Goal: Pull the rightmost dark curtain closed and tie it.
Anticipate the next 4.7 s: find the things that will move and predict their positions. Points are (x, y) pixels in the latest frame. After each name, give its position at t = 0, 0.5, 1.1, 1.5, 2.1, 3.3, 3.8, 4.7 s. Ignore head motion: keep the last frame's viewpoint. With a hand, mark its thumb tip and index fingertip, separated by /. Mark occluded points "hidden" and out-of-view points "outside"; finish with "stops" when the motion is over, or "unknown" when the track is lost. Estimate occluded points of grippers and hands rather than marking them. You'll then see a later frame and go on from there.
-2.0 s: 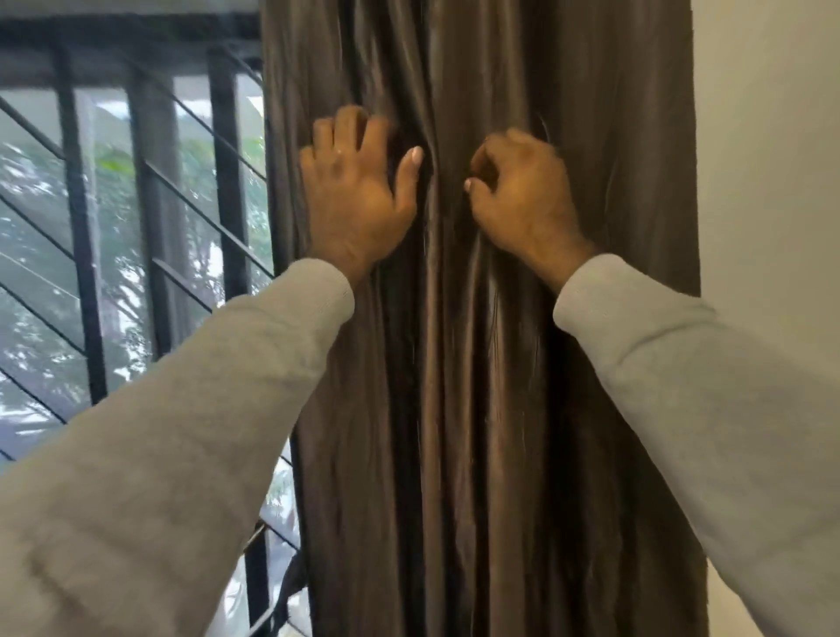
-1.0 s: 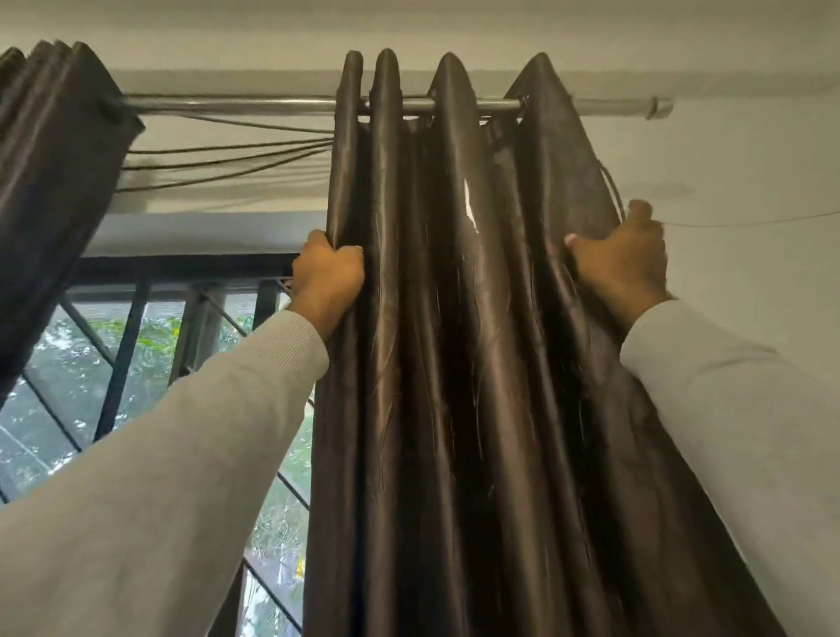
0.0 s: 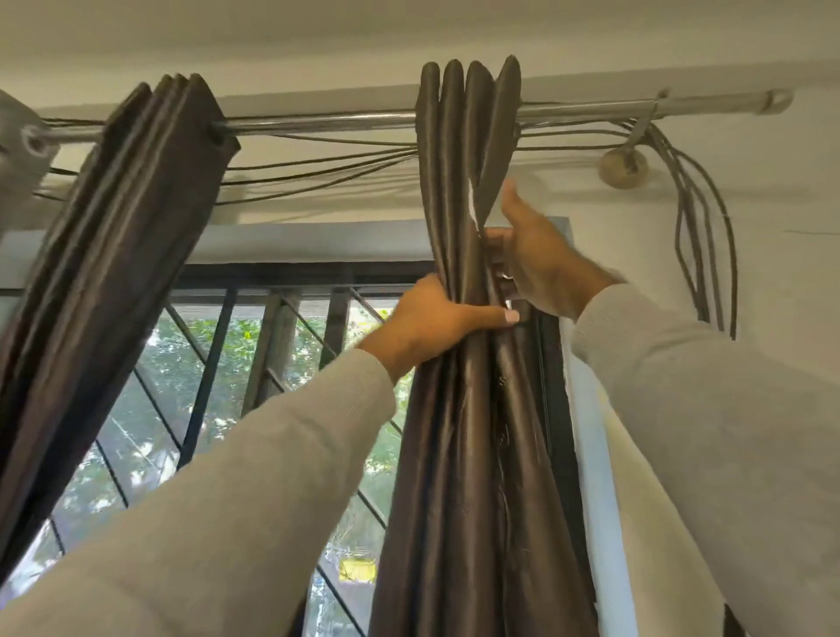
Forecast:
dark brown curtain: (470, 407) (516, 401) (485, 472) (499, 525) (513, 596) outside outside outside
left hand: (518, 315)/(486, 297) (514, 325)/(519, 316) (519, 561)/(505, 508) outside outside outside outside outside
right hand: (498, 188)/(453, 255) (488, 202)/(491, 243) (490, 369)/(436, 412) (501, 499)/(486, 485) (500, 620)/(493, 621) outside outside outside

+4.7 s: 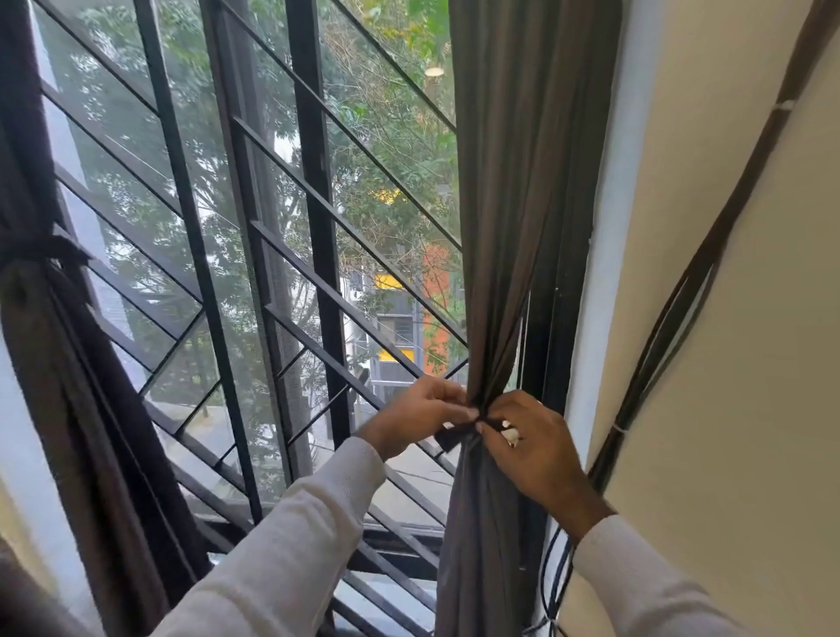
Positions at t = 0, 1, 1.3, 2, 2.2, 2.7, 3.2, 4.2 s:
dark brown curtain: (503, 276) (485, 275) (479, 270) (504, 260) (525, 258) (516, 253) (510, 253) (540, 266)
dark fabric curtain tie: (470, 428) (515, 440) (522, 404) (524, 402) (539, 399) (562, 374) (561, 384) (532, 384)
left hand: (473, 418)/(474, 421) (490, 418)/(501, 409) (500, 391)/(507, 383) (511, 392)/(513, 383) (520, 391)/(531, 381) (537, 384)/(532, 372) (535, 379)/(546, 358) (535, 410)/(539, 398)
right hand: (480, 427)/(484, 419) (533, 441)/(510, 431) (507, 453)/(506, 422) (522, 405)/(521, 392) (545, 406)/(546, 391) (567, 375)/(588, 371) (563, 380)/(558, 370) (540, 389)/(536, 374)

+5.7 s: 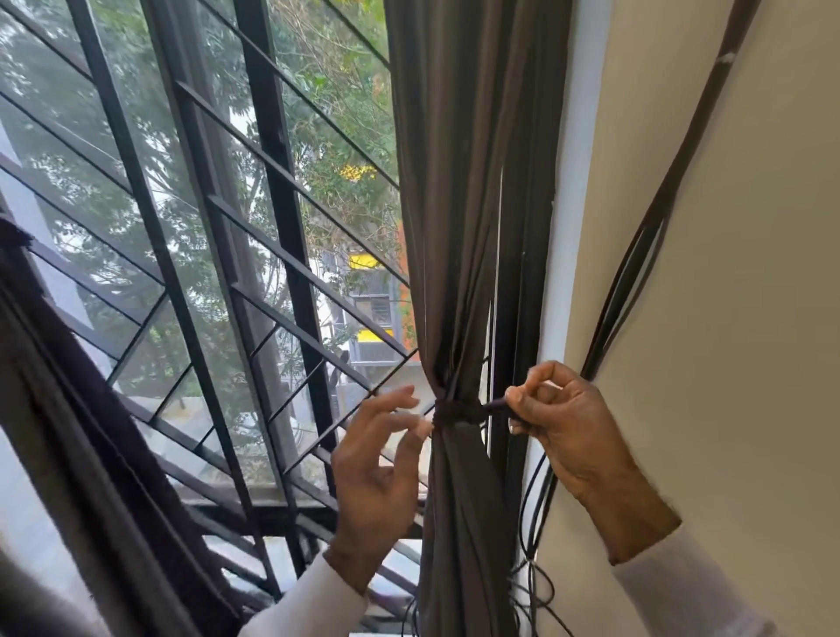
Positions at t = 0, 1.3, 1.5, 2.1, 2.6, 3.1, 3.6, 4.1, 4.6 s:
dark brown curtain: (457, 263) (472, 299) (476, 305) (481, 204) (493, 120) hidden hidden hidden hidden
dark fabric curtain tie: (462, 411) (478, 404) (478, 404) (478, 404) hidden hidden hidden hidden hidden
dark curtain with knotted band: (33, 355) (33, 355) (33, 355) (33, 355) (33, 355) (33, 355) outside (126, 175) outside
left hand: (420, 421)/(425, 425) (455, 468)/(444, 476) (463, 470)/(453, 477) (449, 300)/(433, 288) (417, 239)/(432, 233) outside outside (132, 161)/(149, 156) outside/(4, 187)
right hand: (509, 393)/(525, 388) (485, 441)/(487, 433) (487, 441)/(487, 435) (514, 276)/(505, 276) (502, 226)/(542, 194) (91, 214)/(99, 204) outside/(8, 165) (126, 92)/(157, 126) outside/(35, 128)

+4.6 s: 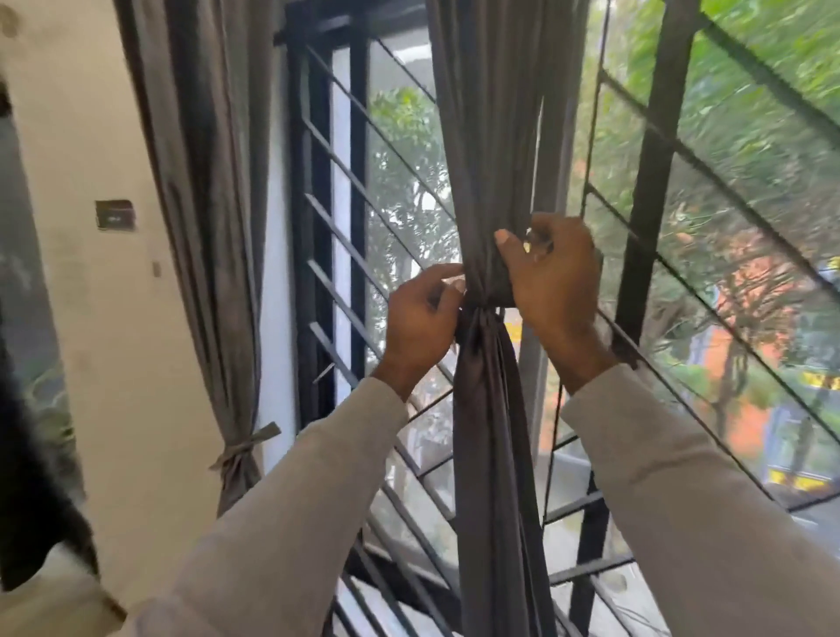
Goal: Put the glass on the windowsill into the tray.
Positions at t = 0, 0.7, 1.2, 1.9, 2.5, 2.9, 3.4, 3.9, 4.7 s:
dark curtain with knotted band: (486, 296) outside stops
left hand: (455, 280)/(467, 267) (324, 460)/(329, 455) (317, 624)/(325, 623) outside outside outside outside outside unknown
right hand: (504, 228)/(525, 224) (345, 434)/(346, 419) (356, 608)/(363, 598) outside outside outside outside outside unknown

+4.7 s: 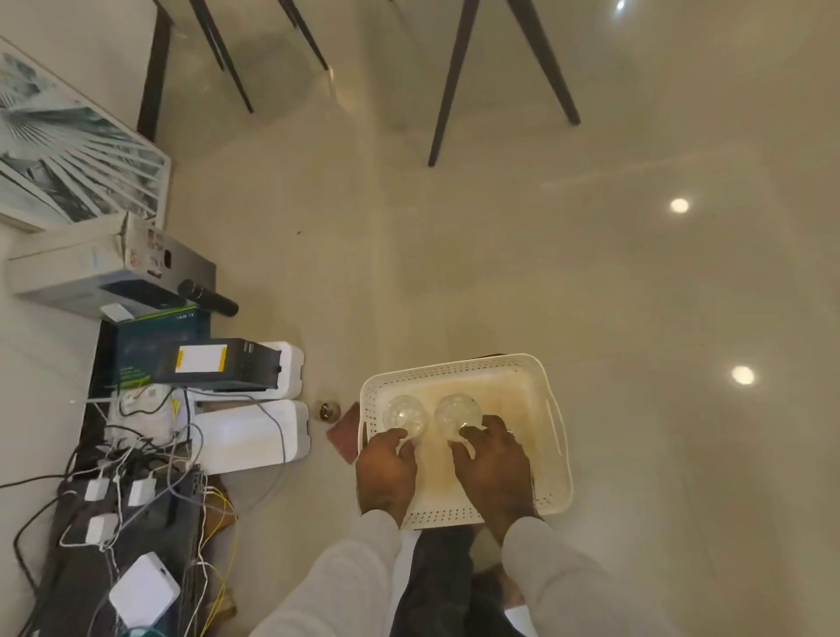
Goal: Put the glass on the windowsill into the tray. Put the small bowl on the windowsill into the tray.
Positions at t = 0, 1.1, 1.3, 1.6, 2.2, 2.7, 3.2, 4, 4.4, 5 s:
small clear cut glass: (404, 418) (475, 484) hidden hidden hidden hidden hidden hidden hidden hidden
small white bowl: outside outside outside outside outside outside outside (528, 438) (496, 438) (485, 465)
left hand: (410, 442)/(405, 435) (747, 572)/(734, 536) outside outside outside outside outside (473, 389)/(474, 394) (436, 381)/(437, 385) (468, 387)/(470, 389)
right hand: (456, 446)/(462, 437) outside outside outside outside outside outside (560, 448)/(558, 461) (526, 447)/(526, 448) (512, 463)/(515, 454)

